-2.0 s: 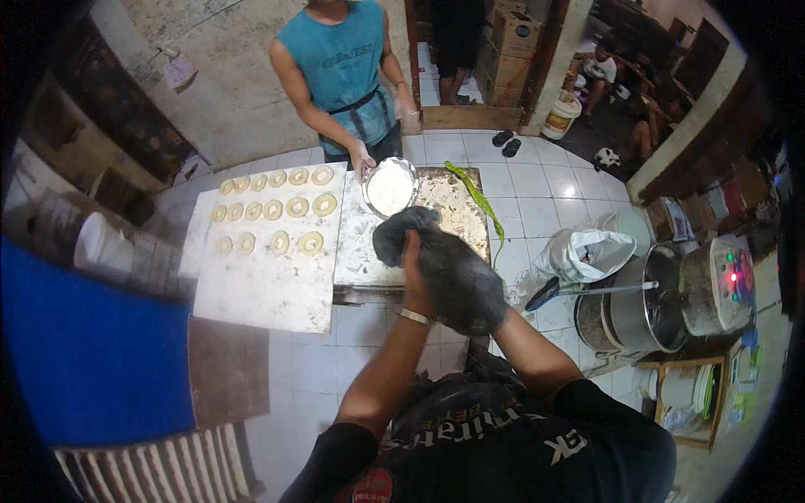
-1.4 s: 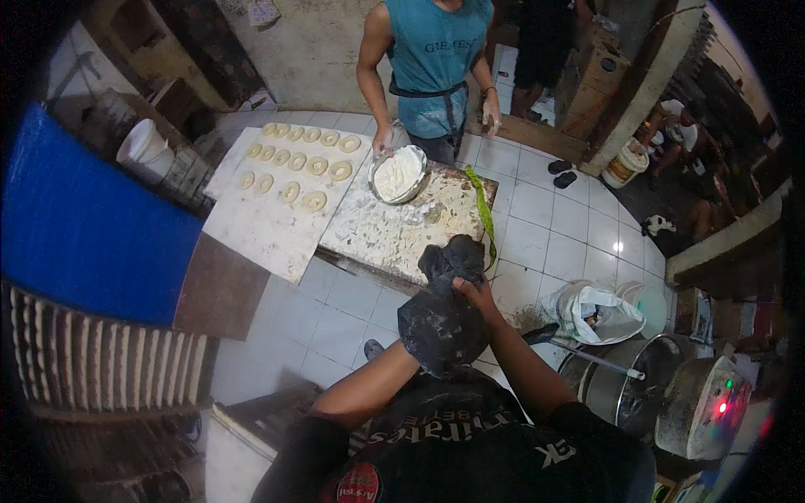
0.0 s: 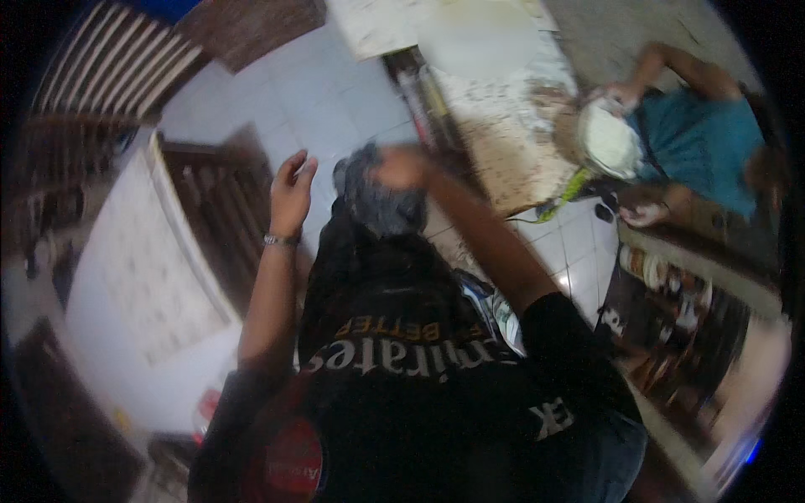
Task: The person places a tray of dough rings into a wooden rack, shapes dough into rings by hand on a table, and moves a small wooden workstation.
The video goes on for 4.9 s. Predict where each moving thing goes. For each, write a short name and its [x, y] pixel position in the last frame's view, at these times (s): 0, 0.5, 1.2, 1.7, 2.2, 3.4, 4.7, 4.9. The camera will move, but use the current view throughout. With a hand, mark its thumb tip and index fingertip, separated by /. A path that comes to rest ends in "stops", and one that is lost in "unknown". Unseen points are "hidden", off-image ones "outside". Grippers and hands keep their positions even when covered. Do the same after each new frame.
dark grey cloth: [377, 191] [380, 217] [295, 134] [363, 224] [287, 94] [246, 8] [225, 61] [372, 219]
left hand: [307, 165]/[300, 156] [291, 271]/[297, 268] [289, 292]/[295, 289] [288, 293]/[295, 293] [285, 294]/[292, 293] [295, 281]/[302, 282] [289, 285]/[291, 279] [276, 245]/[273, 240]
right hand: [380, 150]/[396, 134] [384, 200]/[385, 188] [298, 110]/[291, 98] [346, 208]/[344, 200] [274, 117]/[276, 99] [239, 20]/outside [273, 150]/[268, 131] [387, 214]/[382, 206]

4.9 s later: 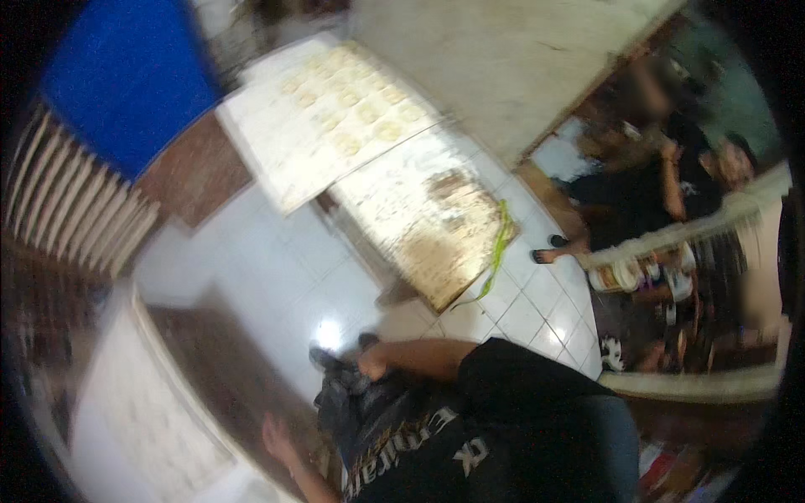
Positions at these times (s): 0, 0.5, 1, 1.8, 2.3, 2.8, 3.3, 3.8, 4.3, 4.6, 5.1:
dark grey cloth: [346, 384] [305, 311] [286, 354] [299, 353] [145, 336] [330, 336] [449, 260] [464, 269] stops
white tray of dough rings: [327, 123] [327, 123] [327, 123] [327, 123] [327, 123] [327, 123] [327, 123] [327, 123] [288, 144] [281, 144] [247, 135]
left hand: [271, 424]/[267, 420] [253, 321]/[278, 300] [234, 298]/[248, 286] [257, 355]/[263, 341] [123, 362]/[134, 330] [195, 326]/[202, 314] [288, 267]/[291, 257] [206, 137]/[205, 135] [217, 125]/[220, 127] [191, 144]/[201, 142] [122, 175]/[143, 166]
right hand: [357, 375]/[351, 369] [275, 276]/[266, 283] [251, 315]/[252, 304] [233, 321]/[240, 326] [133, 356]/[124, 306] [310, 322]/[326, 300] [408, 262]/[450, 244] [327, 239]/[328, 246] [319, 238]/[317, 243] [344, 241]/[335, 244] [400, 214]/[391, 212]

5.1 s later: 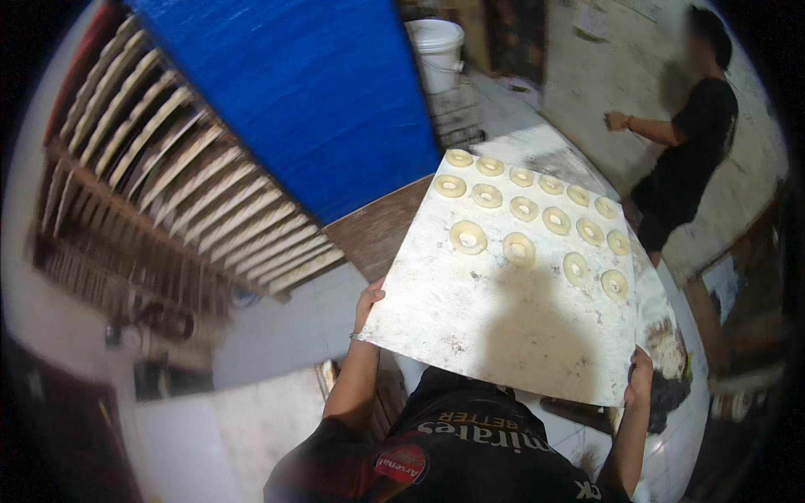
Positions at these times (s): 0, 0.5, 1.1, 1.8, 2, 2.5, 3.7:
white tray of dough rings: [513, 277] [558, 295] [405, 290] [427, 266] [361, 311] [244, 309] [172, 255]
left hand: [373, 296]/[391, 279] [428, 389]/[418, 361] [399, 454]/[372, 459] [394, 467]/[377, 478] [334, 491]/[318, 476] [216, 414]/[224, 405] [145, 331]/[148, 313]
right hand: [624, 359]/[618, 356] [616, 255]/[597, 245] [422, 187]/[395, 199] [371, 164]/[348, 175] [340, 164]/[317, 162] [287, 156]/[274, 164] [213, 209]/[206, 202]

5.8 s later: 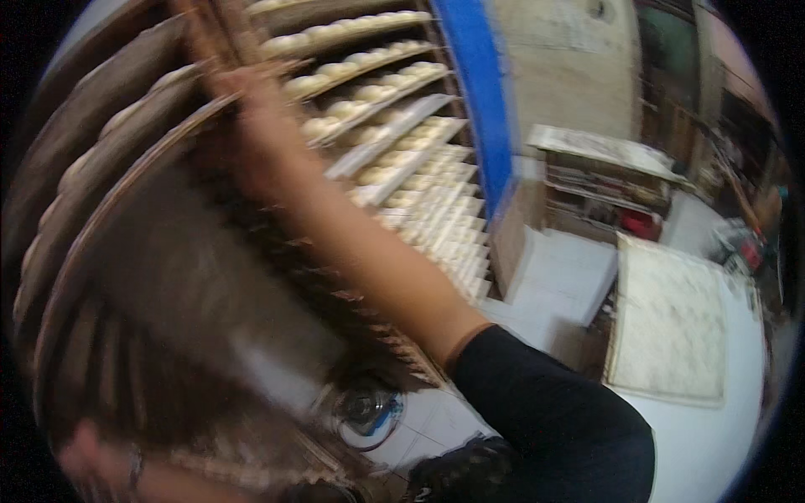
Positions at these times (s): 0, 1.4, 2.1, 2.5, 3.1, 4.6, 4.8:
white tray of dough rings: [126, 195] [142, 214] [143, 217] [143, 217] [143, 217] hidden hidden
right hand: [237, 78]/[210, 98] [230, 115]/[233, 129] [167, 95]/[224, 32] [163, 74]/[215, 2] [157, 75]/[200, 4] [565, 361]/[562, 371] [565, 349]/[563, 357]

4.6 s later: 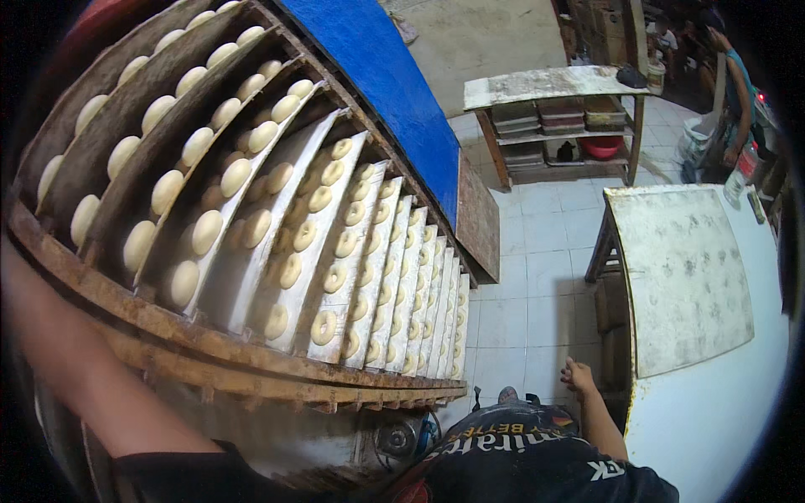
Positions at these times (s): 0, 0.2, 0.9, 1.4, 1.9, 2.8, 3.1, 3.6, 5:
blue tarp with orange backing: hidden hidden [268, 231] [311, 271] [293, 289] stops
brown plywood board: [478, 216] [478, 216] [478, 216] [478, 216] [478, 216] [478, 216] [465, 174] [472, 176] [461, 215]
right hand: [565, 360]/[564, 370] [561, 346]/[560, 353] [576, 400]/[577, 410] [583, 396]/[578, 402] [575, 376]/[572, 380] [584, 310]/[584, 317] [602, 358]/[604, 369] [575, 336]/[580, 350] [581, 333]/[583, 341]

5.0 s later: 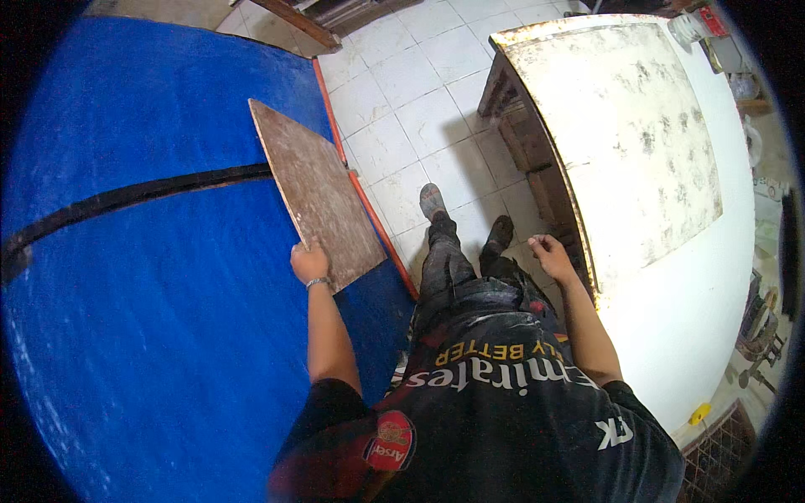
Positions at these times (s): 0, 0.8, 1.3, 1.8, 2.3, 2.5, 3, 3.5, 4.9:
brown plywood board: [317, 195] [314, 190] [310, 188] [313, 186] [321, 189] [315, 186] [325, 189] [317, 186] [355, 199]
left hand: [312, 239]/[306, 244] [314, 232]/[309, 239] [316, 234]/[317, 239] [323, 239]/[310, 239] [326, 222]/[325, 230] [319, 225]/[321, 233] [323, 232]/[325, 236] [316, 234]/[309, 235] [510, 83]/[494, 66]
right hand: [529, 242]/[532, 243] [518, 247]/[524, 252] [517, 245]/[528, 248] [515, 245]/[523, 250] [472, 210]/[479, 216] [480, 219]/[489, 229] [465, 213]/[479, 216] [478, 230]/[488, 232] [634, 286]/[623, 285]

